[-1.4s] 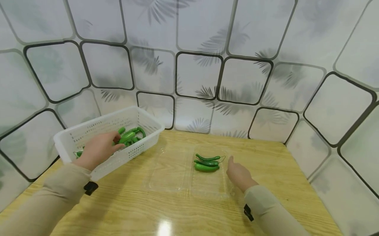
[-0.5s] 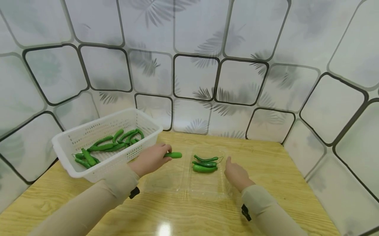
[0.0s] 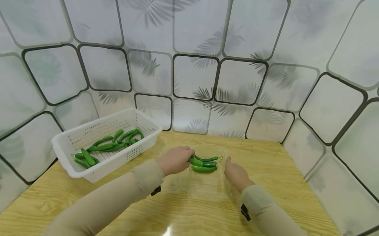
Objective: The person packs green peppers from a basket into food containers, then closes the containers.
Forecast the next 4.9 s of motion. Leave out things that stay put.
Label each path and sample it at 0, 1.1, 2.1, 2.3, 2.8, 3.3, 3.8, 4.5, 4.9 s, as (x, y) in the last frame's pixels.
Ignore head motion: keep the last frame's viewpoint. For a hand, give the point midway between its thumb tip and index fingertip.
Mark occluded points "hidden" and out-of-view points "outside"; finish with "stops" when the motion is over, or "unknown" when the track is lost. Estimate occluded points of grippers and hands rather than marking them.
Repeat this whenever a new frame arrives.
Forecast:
plump green pepper: (196, 162) (213, 171) (212, 173) (208, 174) stops
left hand: (192, 161) (208, 171) (203, 171) (202, 165) (169, 143) (135, 138) stops

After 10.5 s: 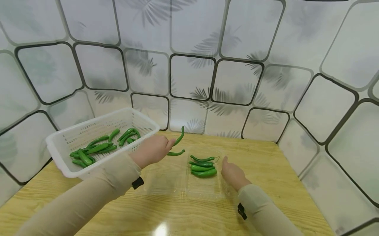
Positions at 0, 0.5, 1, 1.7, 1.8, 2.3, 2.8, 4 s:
pair of slender green peppers: (176, 145) (193, 155) (203, 173) (205, 180) (205, 181) (207, 182) (204, 180) (204, 180)
left hand: (170, 148) (189, 156) (200, 170) (198, 178) (197, 180) (197, 183) (194, 178) (138, 135)

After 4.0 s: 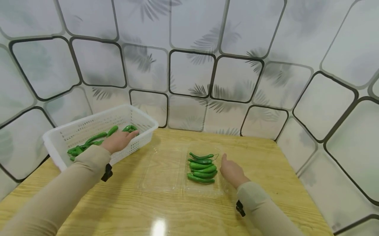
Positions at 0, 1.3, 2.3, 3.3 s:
left hand: (137, 132) (134, 134) (130, 136) (127, 137)

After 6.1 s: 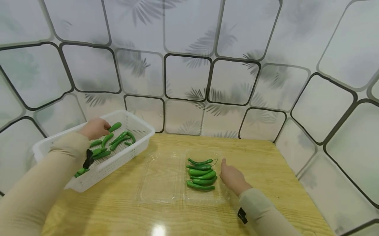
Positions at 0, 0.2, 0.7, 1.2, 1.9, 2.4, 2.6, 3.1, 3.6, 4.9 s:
thick green pepper: (114, 127) (117, 121) (145, 122) (187, 147) (207, 182) (209, 190) (207, 189) (207, 189) (203, 189) (203, 189)
left hand: (111, 131) (114, 125) (143, 127) (183, 153) (202, 185) (204, 191) (203, 191) (203, 188) (193, 175) (96, 147)

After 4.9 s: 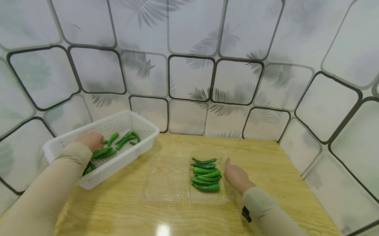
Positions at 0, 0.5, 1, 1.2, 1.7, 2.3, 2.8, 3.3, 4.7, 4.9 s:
pair of broad green peppers: (101, 152) (102, 149) (104, 145) (105, 144) (105, 139) (109, 130) (116, 125) (129, 125) (188, 155) (196, 159)

